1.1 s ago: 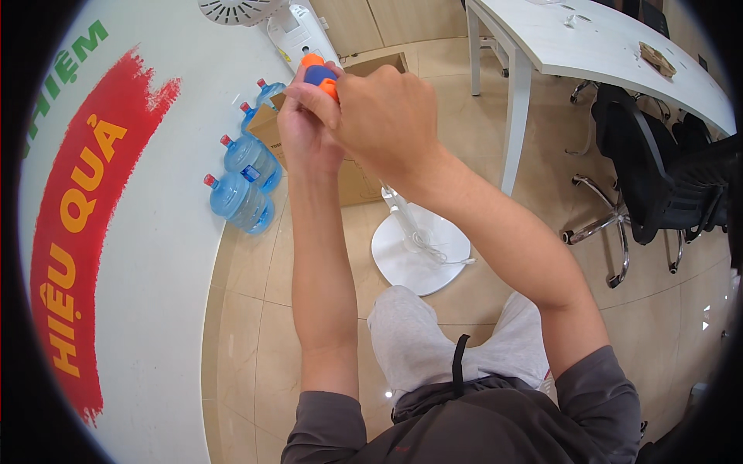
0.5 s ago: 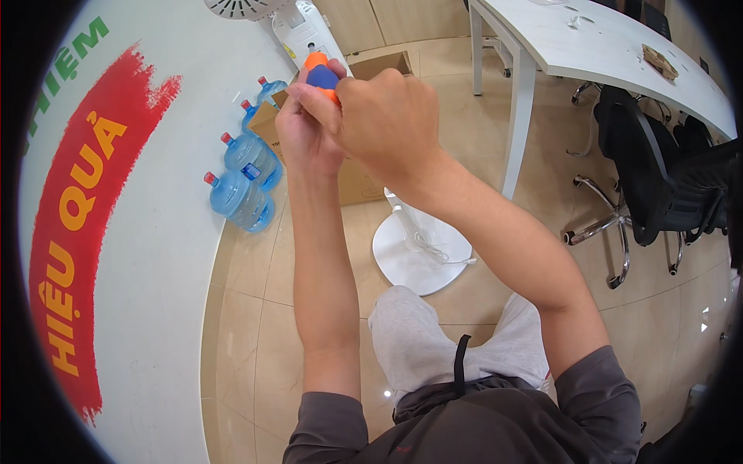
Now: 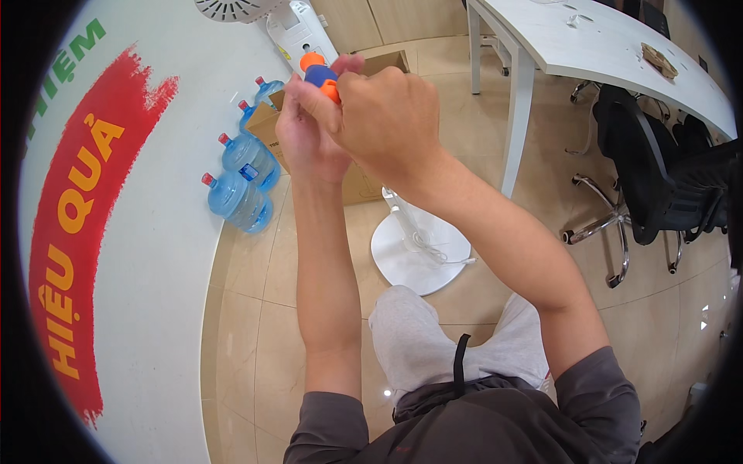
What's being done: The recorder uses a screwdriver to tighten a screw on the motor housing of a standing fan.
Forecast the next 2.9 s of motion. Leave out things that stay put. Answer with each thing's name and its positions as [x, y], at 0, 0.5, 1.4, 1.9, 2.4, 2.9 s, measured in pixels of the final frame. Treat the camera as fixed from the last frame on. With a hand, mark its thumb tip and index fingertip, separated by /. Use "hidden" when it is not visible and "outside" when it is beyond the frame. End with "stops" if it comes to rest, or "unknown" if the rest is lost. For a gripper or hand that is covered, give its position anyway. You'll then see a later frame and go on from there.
left hand: [301, 72]/[331, 66] [288, 79]/[325, 70] [290, 71]/[322, 69] [281, 74]/[318, 72] [291, 79]/[322, 66] [299, 92]/[316, 89]
right hand: [304, 103]/[351, 96] [305, 112]/[348, 106] [305, 116]/[343, 94] [303, 119]/[346, 110] [323, 119]/[356, 101] [329, 114]/[349, 100]

